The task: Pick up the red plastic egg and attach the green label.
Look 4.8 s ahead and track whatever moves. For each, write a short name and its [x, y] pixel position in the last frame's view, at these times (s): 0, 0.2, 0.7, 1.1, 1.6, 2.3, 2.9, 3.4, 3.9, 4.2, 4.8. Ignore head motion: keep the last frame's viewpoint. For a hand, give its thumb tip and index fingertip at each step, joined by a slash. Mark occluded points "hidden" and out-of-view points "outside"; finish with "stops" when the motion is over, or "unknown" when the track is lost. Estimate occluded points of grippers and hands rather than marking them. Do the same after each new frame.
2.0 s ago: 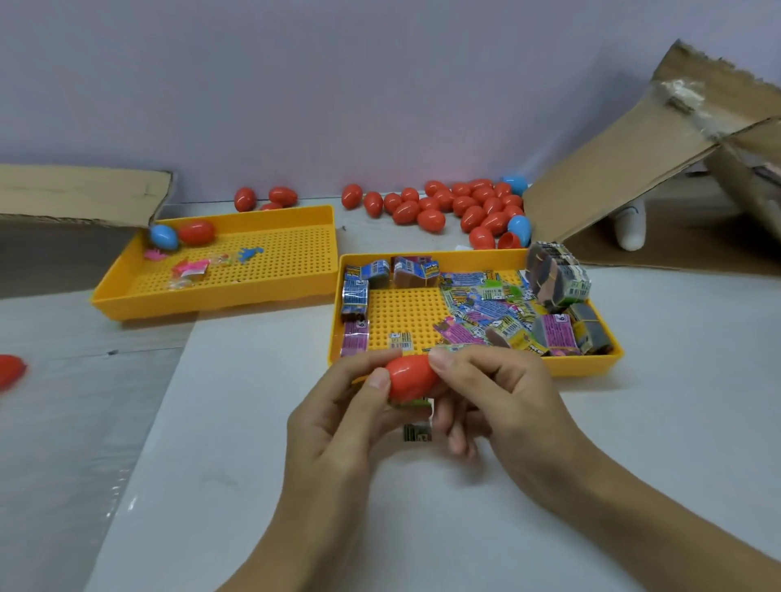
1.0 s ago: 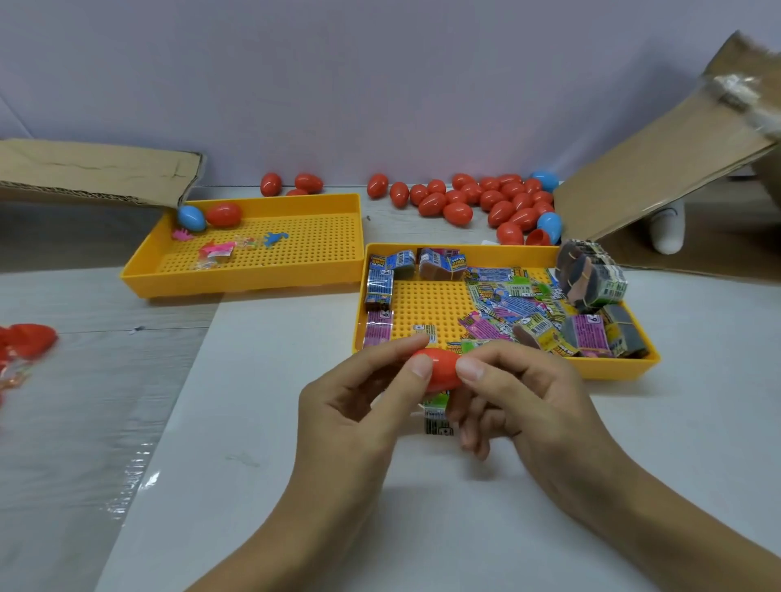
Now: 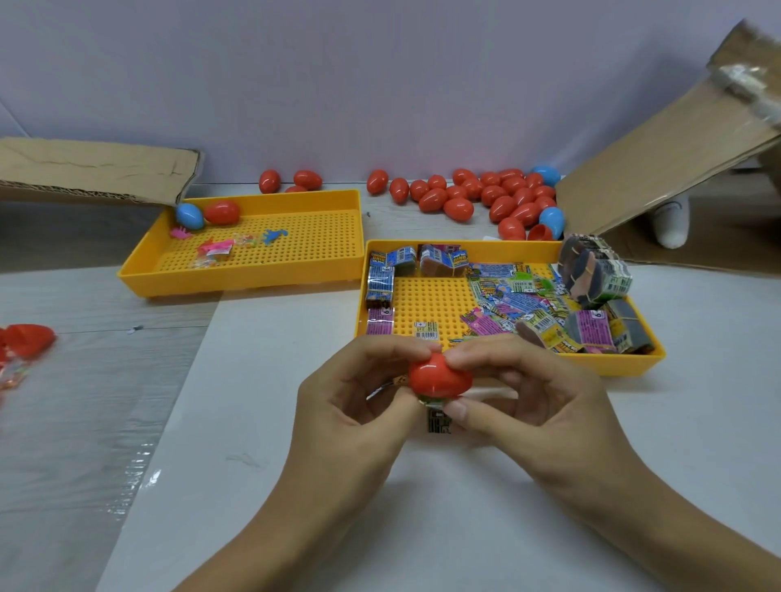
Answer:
red plastic egg: [439, 376] [439, 376] [445, 370] [439, 369] [387, 350] [396, 404] [389, 401] [400, 408] [400, 412] [393, 399] [371, 401]
green printed label sleeve: [438, 416] [438, 416] [438, 416] [438, 416] [441, 415] [451, 355] [478, 386] [459, 398] [453, 419] [467, 386] [448, 393]
left hand: [412, 389]/[433, 359] [412, 388]/[433, 357] [423, 363]/[439, 351] [440, 372]/[435, 344] [401, 364]/[395, 331] [447, 385]/[456, 413] [457, 400]/[459, 392] [442, 402]/[440, 410] [446, 398]/[449, 413] [450, 411]/[458, 392] [433, 382]/[440, 379]
right hand: [450, 409]/[447, 365] [451, 405]/[447, 360] [454, 389]/[447, 343] [449, 403]/[442, 343] [446, 427]/[441, 421] [481, 386]/[453, 389] [482, 393]/[474, 415] [456, 419]/[452, 410] [468, 454]/[469, 436] [498, 440]/[483, 406] [474, 438]/[474, 422]

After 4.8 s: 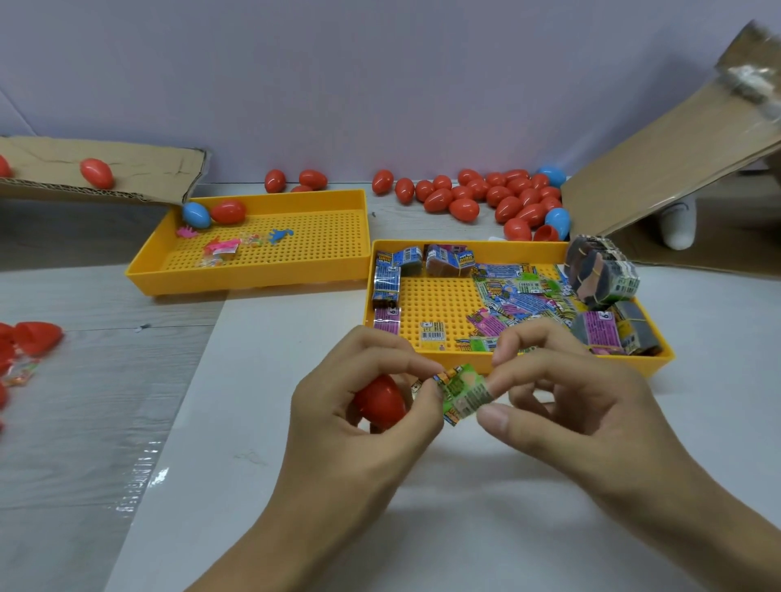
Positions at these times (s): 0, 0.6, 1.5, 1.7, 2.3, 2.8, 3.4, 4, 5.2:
red plastic egg: [381, 400] [400, 419] [444, 387] [445, 385] [447, 384] [446, 388] [444, 386] [462, 396] [475, 390]
green printed label sleeve: [459, 393] [471, 405] [484, 388] [482, 385] [488, 382] [482, 388] [480, 390] [501, 405] [501, 402]
left hand: [442, 382]/[449, 379] [469, 400]/[467, 398] [478, 411]/[472, 355] [478, 411]/[469, 343] [475, 407]/[463, 329] [470, 404]/[466, 340] [464, 400]/[455, 334] [474, 413]/[454, 355] [482, 414]/[479, 344]
right hand: [485, 438]/[484, 423] [500, 416]/[489, 426] [485, 383]/[481, 395] [501, 381]/[477, 385] [504, 371]/[527, 429] [490, 381]/[471, 387] [496, 384]/[475, 398] [490, 386]/[455, 390] [495, 379]/[460, 376]

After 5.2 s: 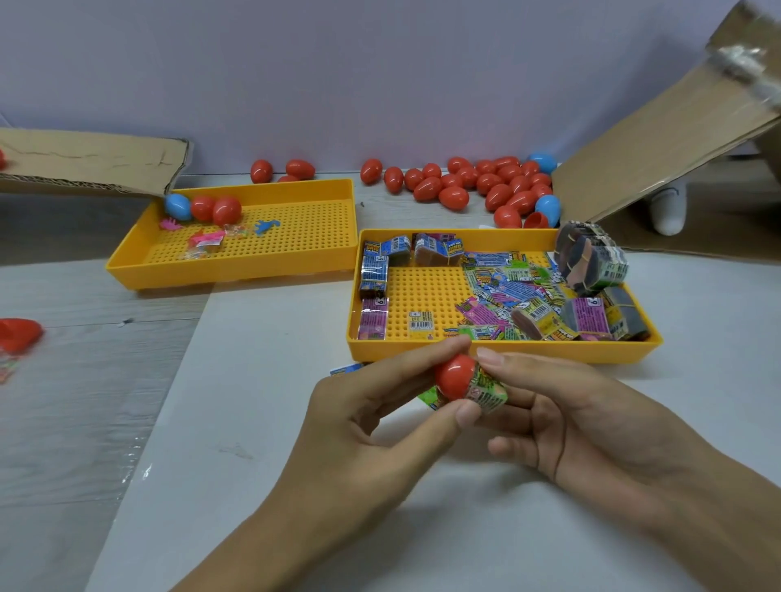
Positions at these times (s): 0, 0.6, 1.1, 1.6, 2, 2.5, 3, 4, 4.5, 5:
red plastic egg: [460, 378] [460, 373] [467, 383] [461, 363] [461, 358] [612, 214] hidden hidden hidden hidden
green printed label sleeve: [486, 389] [483, 387] [487, 394] [464, 366] [469, 356] [612, 215] hidden hidden hidden hidden
red plastic egg: [454, 198] [454, 198] [454, 198] [454, 198] [454, 198] [454, 198] [454, 198] [498, 162] [443, 344] [426, 362]
left hand: [466, 402]/[464, 332] [461, 393]/[461, 316] [465, 403]/[476, 343] [449, 389]/[445, 314] [454, 389]/[445, 329] [441, 375]/[427, 340] [471, 380]/[446, 359] [488, 157]/[485, 166] [426, 350]/[448, 367] [391, 319]/[436, 339]
right hand: [480, 366]/[446, 365] [476, 346]/[439, 364] [475, 354]/[448, 373] [452, 407]/[452, 342] [473, 380]/[456, 342] [565, 265]/[578, 230] [644, 230]/[644, 190] [471, 335]/[454, 329] [470, 367]/[446, 333] [448, 380]/[431, 338]

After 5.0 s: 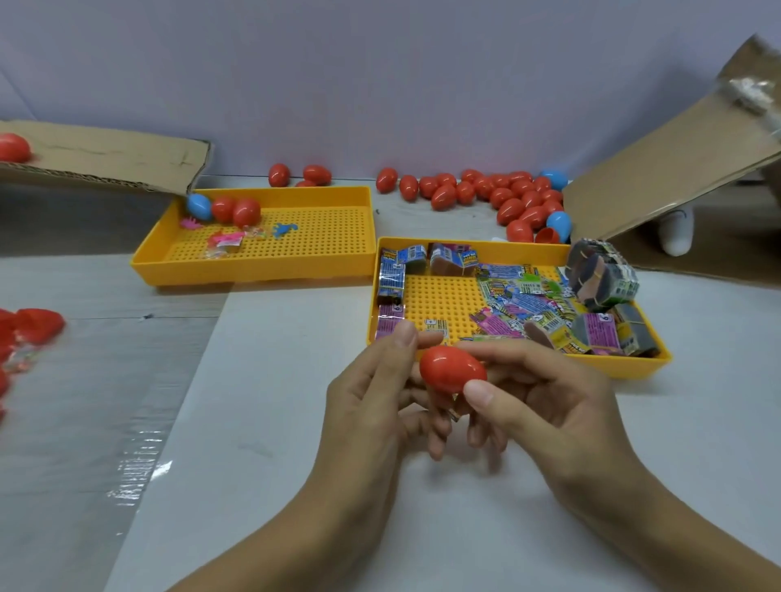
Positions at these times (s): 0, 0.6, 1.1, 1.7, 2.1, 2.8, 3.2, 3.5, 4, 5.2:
red plastic egg: [453, 369] [458, 369] [462, 363] [461, 363] [405, 335] [410, 360] [413, 372] [425, 380] [423, 406] [442, 393]
green printed label sleeve: [453, 400] [453, 400] [453, 400] [453, 400] [446, 397] [454, 395] [451, 386] [462, 395] [488, 421] [490, 410]
left hand: [421, 326]/[457, 347] [446, 379]/[451, 336] [436, 390]/[454, 336] [436, 400]/[451, 334] [401, 337]/[403, 301] [443, 386]/[466, 348] [448, 401]/[451, 359] [478, 416]/[459, 354] [482, 417]/[479, 417] [460, 413]/[472, 351]
right hand: [470, 388]/[454, 346] [477, 367]/[463, 352] [470, 395]/[473, 337] [477, 391]/[471, 345] [465, 417]/[459, 378] [479, 402]/[474, 419] [494, 432]/[466, 413] [487, 402]/[465, 389] [498, 426]/[479, 421] [493, 395]/[486, 372]

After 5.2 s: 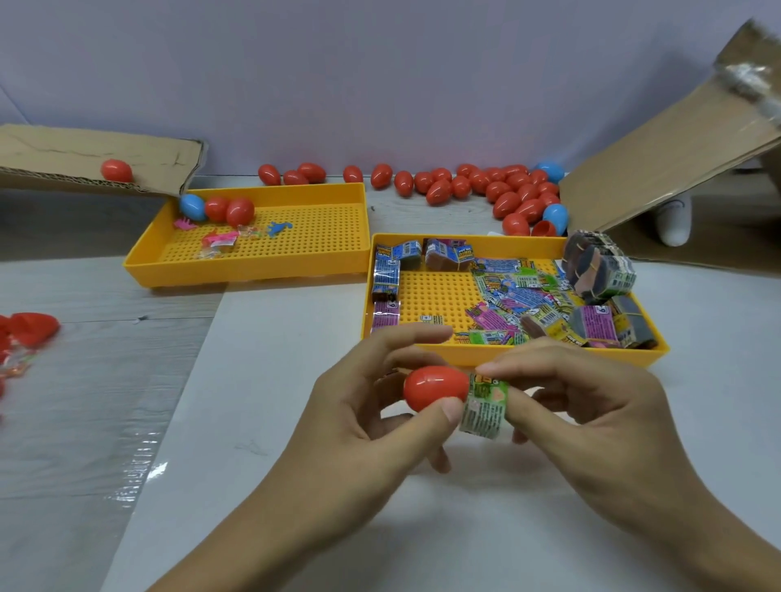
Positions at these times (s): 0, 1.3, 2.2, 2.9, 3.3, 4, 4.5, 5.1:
red plastic egg: [436, 388] [441, 392] [439, 396] [438, 379] [437, 384] [432, 376] [450, 387] [455, 394]
green printed label sleeve: [484, 405] [488, 410] [481, 402] [480, 392] [484, 401] [475, 389] [500, 410] [498, 408]
left hand: [454, 408]/[465, 346] [460, 419]/[472, 339] [469, 412]/[474, 343] [457, 392]/[451, 335] [460, 394]/[452, 349] [450, 394]/[450, 351] [458, 401]/[465, 346] [480, 421]/[475, 341]
right hand: [487, 390]/[479, 367] [493, 390]/[467, 371] [494, 391]/[480, 374] [501, 396]/[467, 368] [504, 402]/[477, 367] [512, 402]/[490, 371] [501, 392]/[495, 368] [510, 388]/[490, 364]

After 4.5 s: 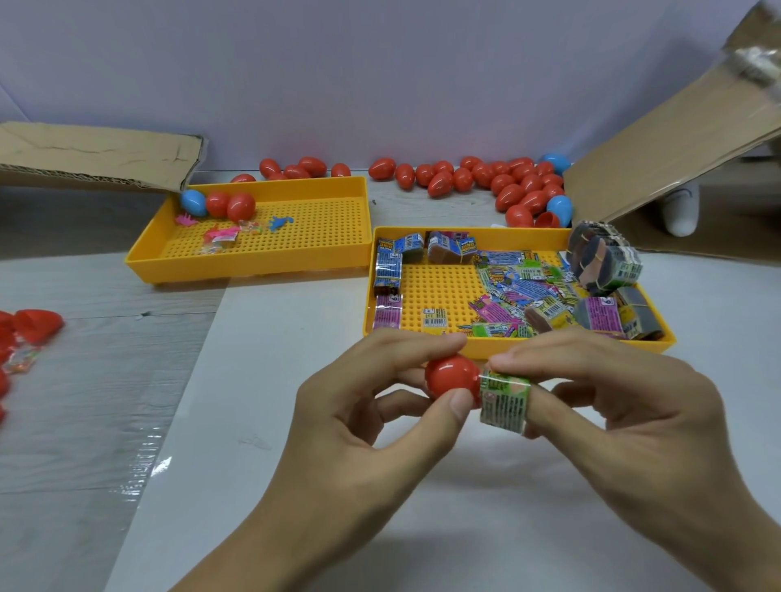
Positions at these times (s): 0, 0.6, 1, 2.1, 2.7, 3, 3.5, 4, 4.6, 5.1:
red plastic egg: [453, 380] [458, 386] [458, 383] [447, 373] [471, 391] [477, 393] [473, 389] [468, 385] [457, 377] [478, 381]
green printed label sleeve: [504, 402] [502, 400] [500, 395] [485, 388] [507, 404] [512, 404] [499, 403] [496, 397] [481, 381] [508, 395]
left hand: [461, 394]/[468, 337] [484, 414]/[478, 333] [479, 410]/[474, 330] [456, 389]/[450, 325] [494, 431]/[462, 344] [485, 426]/[461, 339] [481, 421]/[463, 329] [475, 413]/[464, 325] [489, 422]/[458, 346] [467, 401]/[467, 331]
right hand: [505, 384]/[498, 360] [513, 380]/[493, 356] [505, 376]/[492, 352] [518, 391]/[452, 368] [493, 383]/[464, 397] [499, 372]/[455, 390] [492, 376]/[455, 388] [499, 361]/[446, 386] [526, 389]/[475, 361] [524, 353]/[464, 374]

